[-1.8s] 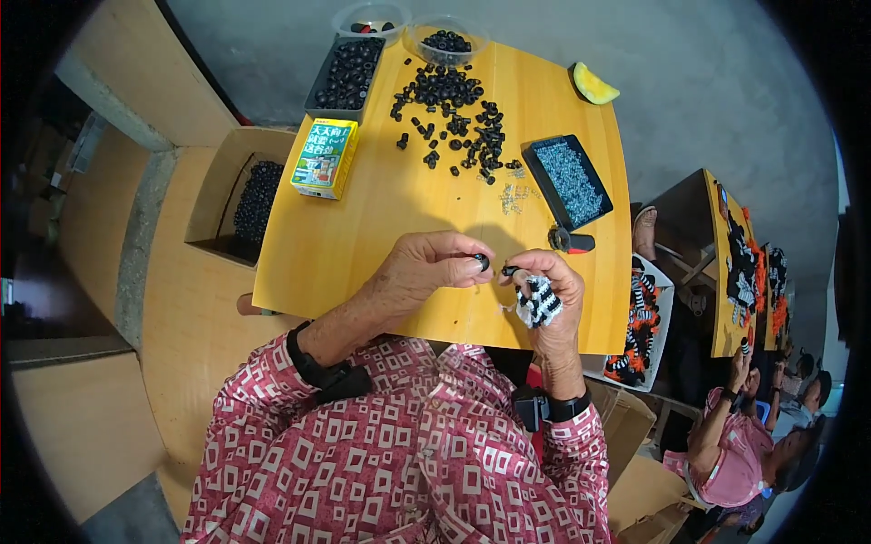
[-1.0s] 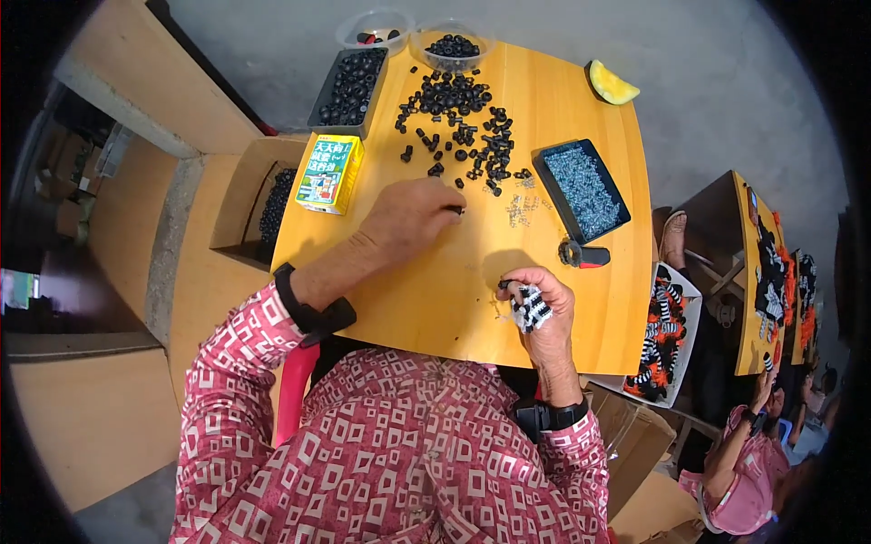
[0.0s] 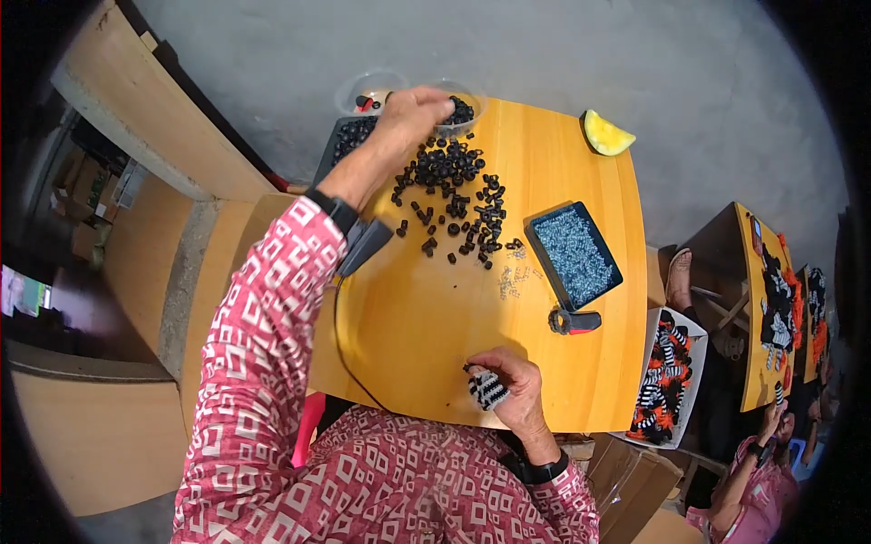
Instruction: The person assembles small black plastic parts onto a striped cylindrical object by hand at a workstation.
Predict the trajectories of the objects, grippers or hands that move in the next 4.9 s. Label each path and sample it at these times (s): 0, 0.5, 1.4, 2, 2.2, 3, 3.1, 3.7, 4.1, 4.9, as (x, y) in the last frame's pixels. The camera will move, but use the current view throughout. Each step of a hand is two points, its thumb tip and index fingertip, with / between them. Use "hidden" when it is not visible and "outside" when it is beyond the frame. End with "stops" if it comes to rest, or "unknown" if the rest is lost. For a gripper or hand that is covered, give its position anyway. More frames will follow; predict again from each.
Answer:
round black plastic cap: (453, 230) (453, 230) (455, 231) (484, 304) (486, 315) (470, 322) (468, 323) (460, 308) (466, 317) (473, 330)
small black plastic cylinder: (468, 367) (485, 361) (498, 357) (510, 343) (510, 339) (494, 329) (494, 329) (491, 325) (491, 325) (496, 337)
left hand: (451, 106)/(449, 102) (453, 263)/(454, 251) (455, 233)/(456, 221) (487, 319)/(493, 298) (491, 329)/(494, 312) (480, 337)/(483, 323) (479, 338)/(482, 324) (472, 323)/(477, 305) (475, 333)/(481, 315) (480, 344)/(490, 328)
right hand: (474, 376)/(471, 362) (493, 371)/(492, 356) (500, 372)/(504, 355) (511, 359)/(516, 340) (510, 357)/(516, 338) (502, 344)/(501, 323) (503, 344)/(501, 323) (477, 375)/(477, 353) (488, 369)/(485, 354) (495, 351)/(500, 336)

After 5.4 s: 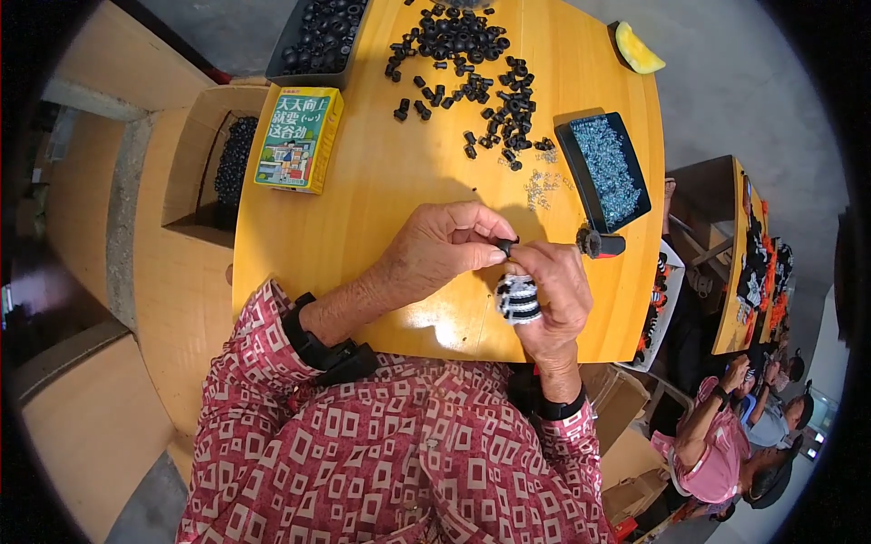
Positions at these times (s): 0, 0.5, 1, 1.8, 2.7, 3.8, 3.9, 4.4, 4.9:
round black plastic cap: (502, 246) (494, 225) (499, 228) (513, 243) (515, 251) (515, 248) (515, 248) (514, 260) (516, 260)
small black plastic cylinder: (513, 245) (512, 236) (507, 250) (526, 260) (531, 256) hidden hidden hidden hidden
left hand: (493, 259)/(505, 237) (486, 236)/(493, 217) (492, 242)/(498, 223) (504, 257)/(511, 235) (507, 262)/(517, 245) (504, 252)/(512, 253) (505, 250)/(512, 252) (507, 263)/(511, 264) (502, 263)/(510, 256)
right hand: (511, 267)/(518, 249) (521, 254)/(526, 229) (510, 266)/(519, 245) (520, 268)/(535, 254) (530, 266)/(544, 252) (509, 277)/(526, 234) (504, 274)/(528, 230) (517, 281)/(524, 243) (523, 285)/(528, 256)

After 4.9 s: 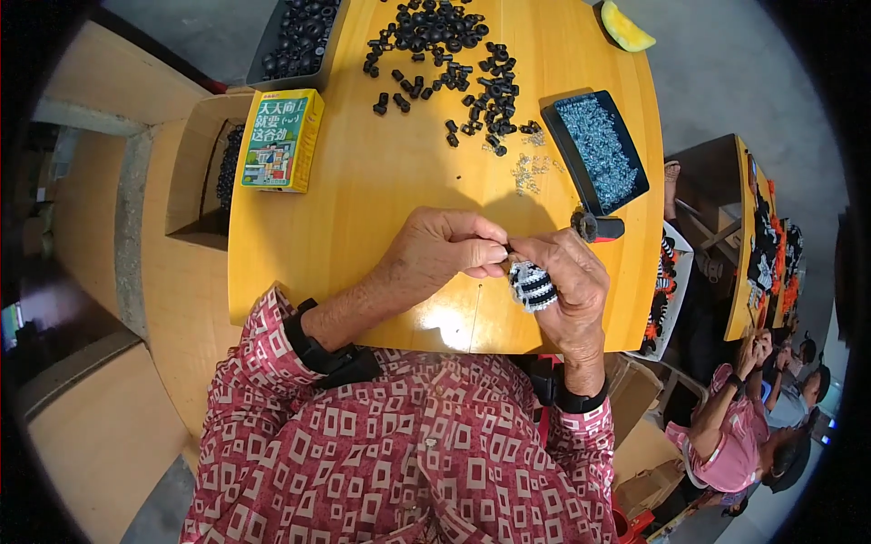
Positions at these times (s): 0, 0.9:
right hand: (517, 273)/(518, 242) (516, 266)/(522, 224)

